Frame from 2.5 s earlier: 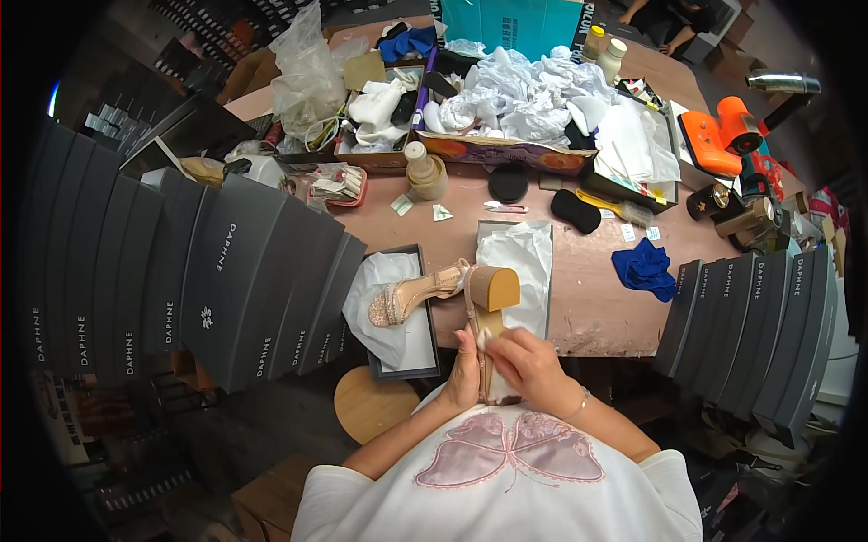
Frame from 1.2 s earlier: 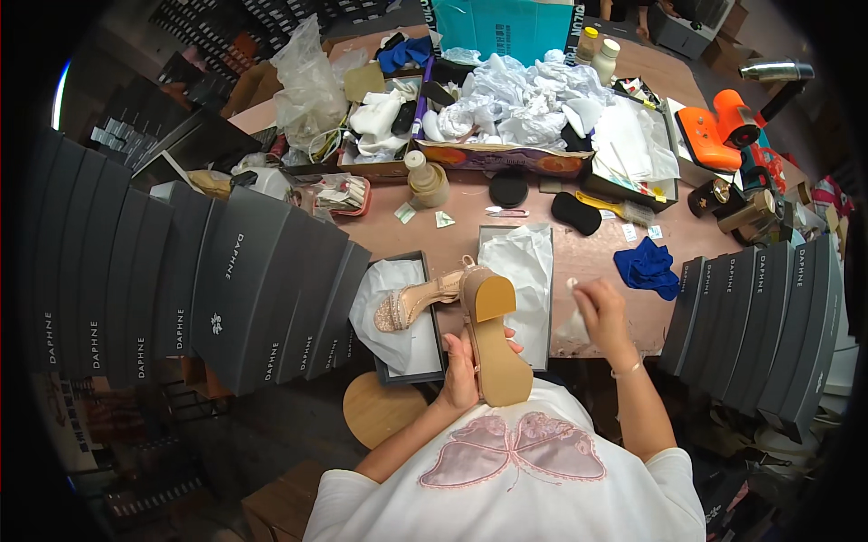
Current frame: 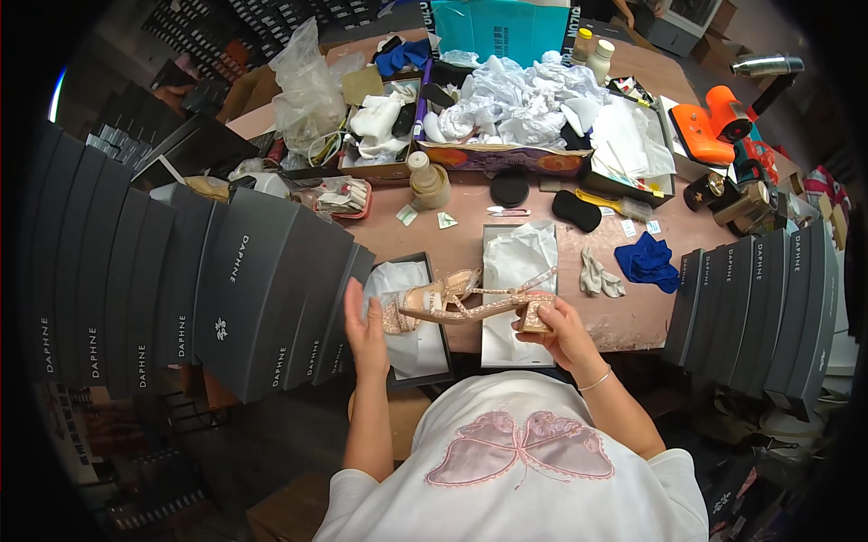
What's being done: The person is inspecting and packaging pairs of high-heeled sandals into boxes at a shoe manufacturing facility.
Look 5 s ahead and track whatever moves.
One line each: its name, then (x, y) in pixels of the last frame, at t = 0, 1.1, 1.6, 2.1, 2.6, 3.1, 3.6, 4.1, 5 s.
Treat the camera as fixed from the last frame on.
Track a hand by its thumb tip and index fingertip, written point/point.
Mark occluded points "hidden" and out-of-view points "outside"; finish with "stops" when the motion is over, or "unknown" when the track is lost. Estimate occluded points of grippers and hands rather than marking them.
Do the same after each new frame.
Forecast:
rose-gold high-heeled sandal: (486, 310) (453, 297) (591, 307) (645, 286) (541, 332) hidden hidden hidden hidden
white shoe dust bag: (519, 271) (519, 271) (519, 271) (599, 214) (534, 263) (540, 320) (579, 346) (491, 289) (514, 297)
white divider sheet: hidden hidden (521, 337) (521, 337) (521, 337) (521, 337) (521, 337) (521, 337) (440, 262)
left hand: (386, 302)/(374, 282) (448, 293)/(477, 282) (514, 263)/(503, 236) (576, 258)/(547, 260) (495, 325)/(513, 292) (505, 387)/(535, 369) (562, 440)/(598, 428) (487, 322)/(478, 298) (447, 274)/(435, 280)
right hand: (539, 307)/(526, 298) (546, 313)/(537, 291) (588, 347)/(582, 323) (664, 312)/(629, 299) (543, 348)/(537, 324) (539, 332)/(528, 318) (544, 310)/(545, 283) (580, 359)/(550, 334) (509, 327)/(520, 305)

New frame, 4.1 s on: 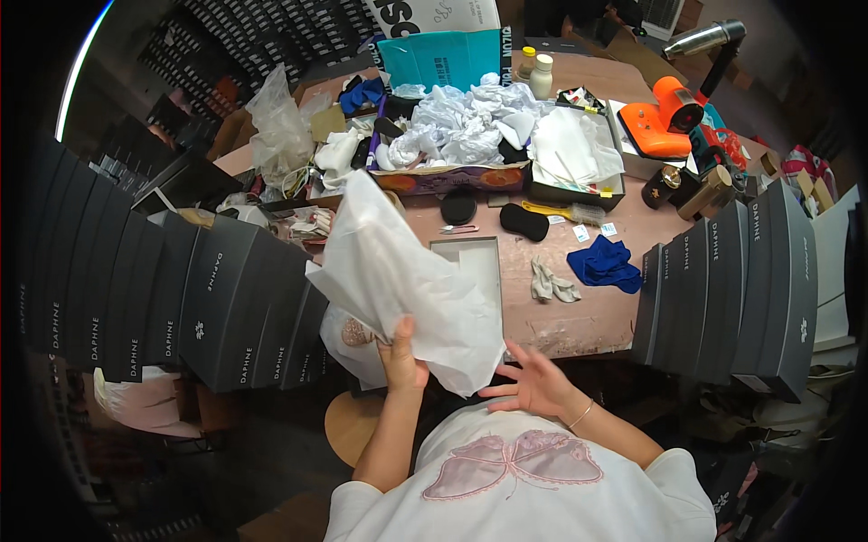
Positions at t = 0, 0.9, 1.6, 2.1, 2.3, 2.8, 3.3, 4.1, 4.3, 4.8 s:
rose-gold high-heeled sandal: (358, 333) (358, 333) (358, 333) (377, 319) (369, 355) (470, 311) (515, 311) (462, 325) (432, 355) (411, 345)
white shoe dust bag: (407, 287) (463, 307) (450, 313) (409, 314) (414, 303) stops
white shoe dust bag: (349, 348) (349, 348) (349, 348) (349, 348) (349, 348) (356, 325) (403, 288) (390, 304) (389, 308) (369, 304)
white divider sheet: (477, 278) (377, 271) (454, 291) stops
left hand: (420, 323)/(416, 304) (388, 284)/(378, 290) (415, 324)/(406, 299) (400, 325)/(401, 305) (407, 359)/(408, 332) (372, 353)/(373, 332) (370, 301)/(359, 268) (370, 325)/(360, 314) (379, 341)/(369, 326) (367, 324)/(368, 311)
right hand: (515, 357)/(491, 337) (466, 338)/(478, 317) (479, 347)/(478, 322) (442, 347)/(431, 297) (435, 364)/(407, 320) (508, 346)/(480, 335) (552, 330)/(512, 330) (515, 336)/(484, 349) (485, 369)/(462, 375) (437, 335)/(425, 342)

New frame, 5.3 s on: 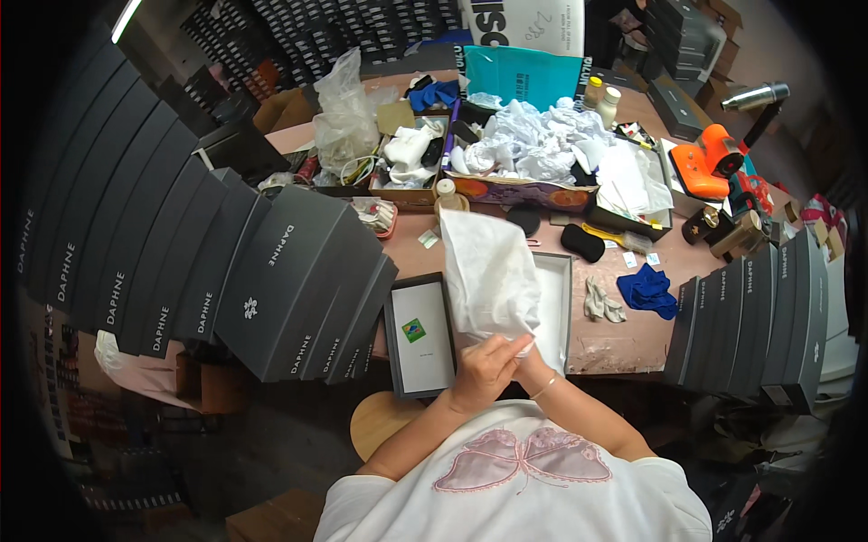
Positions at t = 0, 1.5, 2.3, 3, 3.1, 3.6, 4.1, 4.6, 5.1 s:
white shoe dust bag: (491, 278) (615, 379) (534, 319) hidden hidden hidden hidden hidden hidden
gray shoebox base: (548, 309) (548, 309) (548, 309) (541, 333) (531, 329) (534, 310) (808, 357) (827, 317) (827, 317)
gray DAPHNE shoebox lid: (422, 335) (422, 335) (422, 335) (542, 316) (535, 313) (544, 295) (845, 341) (843, 313) (843, 313)
white divider sheet: (549, 305) (538, 322) hidden hidden hidden hidden hidden hidden hidden
left hand: (510, 350)/(519, 330) (543, 296)/(534, 262) (496, 318)/(489, 295) (509, 337)/(497, 316) (503, 333)/(494, 320) (499, 311)/(517, 309) (825, 359)/(813, 313) (707, 351)/(682, 349) (707, 353)/(688, 354)
right hand: (504, 309)/(488, 305) (630, 374)/(623, 354) (543, 314)/(549, 287) (571, 310)/(570, 311) (559, 307)/(560, 313) (558, 336)/(586, 301) unknown

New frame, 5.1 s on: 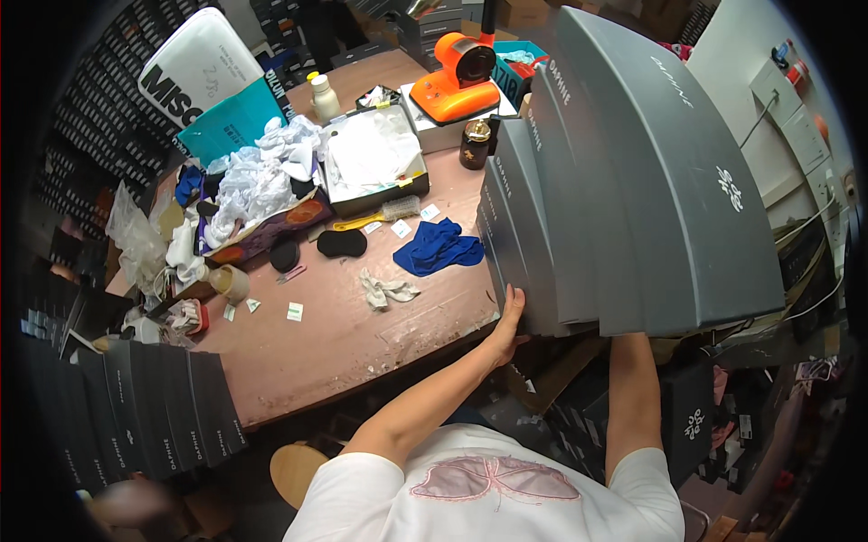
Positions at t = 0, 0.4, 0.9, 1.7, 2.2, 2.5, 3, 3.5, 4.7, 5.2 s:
blue cloth: (438, 247) (438, 247) (438, 247) (373, 228) (382, 223) stops
stack of gray DAPHNE shoeboxes: (563, 224) (586, 218) (559, 223) stops
gray DAPHNE shoebox lid: (125, 406) (125, 406) (125, 406) (125, 406) (126, 406) (240, 383) (284, 338) (254, 396) stops
gray shoebox base: (152, 406) (152, 406) (152, 406) (152, 406) (182, 442) (273, 392) (339, 331) stops
white shoe dust bag: hidden hidden hidden hidden hidden hidden hidden (359, 354) (292, 371) (294, 373)
left hand: (515, 289)/(517, 289) (532, 289)/(515, 283) (360, 386)/(363, 380) (155, 485)/(148, 484) (150, 447)/(155, 449) (264, 424)/(250, 412) (256, 361)/(257, 351) (341, 344)/(333, 320) (249, 361)/(266, 338) (253, 357)/(272, 343)

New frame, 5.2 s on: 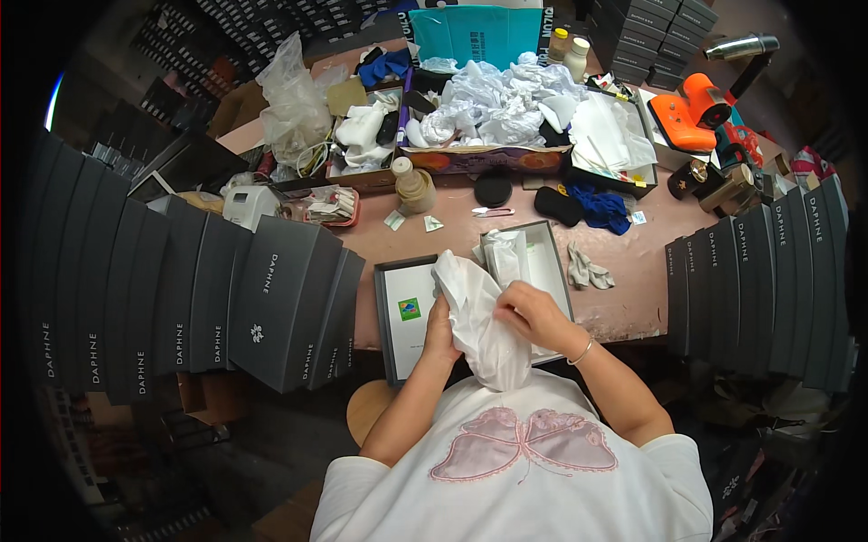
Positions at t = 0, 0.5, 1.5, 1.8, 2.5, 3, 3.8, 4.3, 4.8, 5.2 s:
white shoe dust bag: (483, 320) (455, 296) (416, 300) (294, 321) (388, 270) stops
rose-gold high-heeled sandal: hidden (497, 338) (538, 312) (502, 286) (478, 312) (484, 333) (503, 337) (501, 332) (489, 294) (498, 307)
left hand: (447, 288)/(467, 279) (424, 286)/(441, 275) (300, 234)/(331, 241) (270, 306)/(282, 271) (466, 288)/(496, 284) (474, 306)/(504, 307) (496, 316)/(520, 318) (488, 312)/(515, 315) (479, 283)/(495, 278) (480, 302)/(491, 292)
right hand: (498, 312)/(501, 303) (512, 310)/(512, 298) (541, 275)/(532, 236) (550, 271)/(544, 255) (507, 353)/(499, 322) (514, 366)/(510, 351) (525, 374)/(519, 360) (525, 375)/(523, 360) (510, 360)/(515, 305) (558, 324)/(506, 310)

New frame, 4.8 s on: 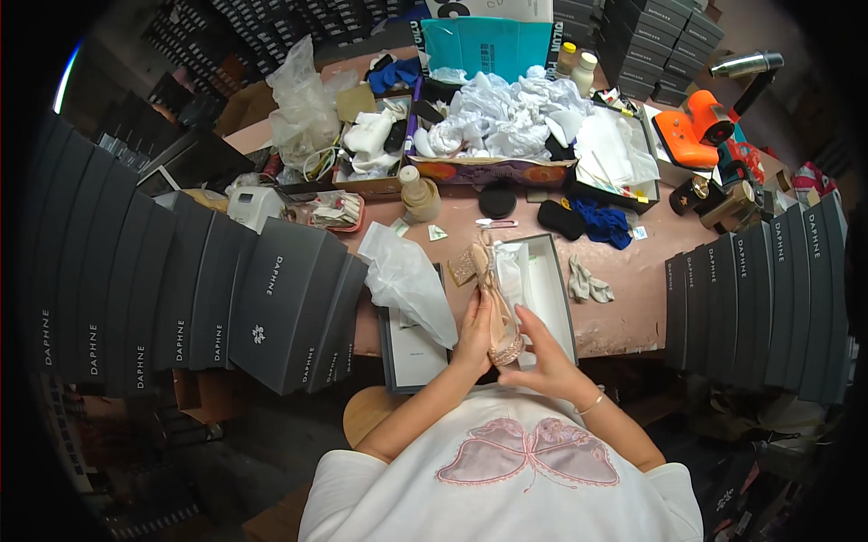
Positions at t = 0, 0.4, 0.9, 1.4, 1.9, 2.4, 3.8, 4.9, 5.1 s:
rose-gold high-heeled sandal: (492, 305) (488, 324) (444, 318) (429, 295) stops
white shoe dust bag: (513, 275) (513, 275) (513, 275) (524, 300) (481, 298) (460, 287) (466, 292) (545, 285) (545, 285)
rose-gold high-heeled sandal: hidden hidden hidden hidden hidden hidden (580, 314) (514, 345) (517, 348)
left hand: (481, 294)/(497, 289) (482, 313)/(493, 303) (440, 317)/(443, 303) (487, 343)/(473, 316) (471, 339)/(467, 312) (392, 303)/(425, 289) (373, 283)/(393, 276) (507, 326)/(530, 330) (511, 332)/(533, 337)
right hand: (510, 370)/(517, 316) (558, 336)/(507, 321) (516, 325)/(490, 324) (516, 320)/(526, 308) (505, 301)/(512, 281) (493, 358)/(494, 346) (603, 342)/(598, 338) (515, 384)/(513, 361) (517, 386)/(518, 371)

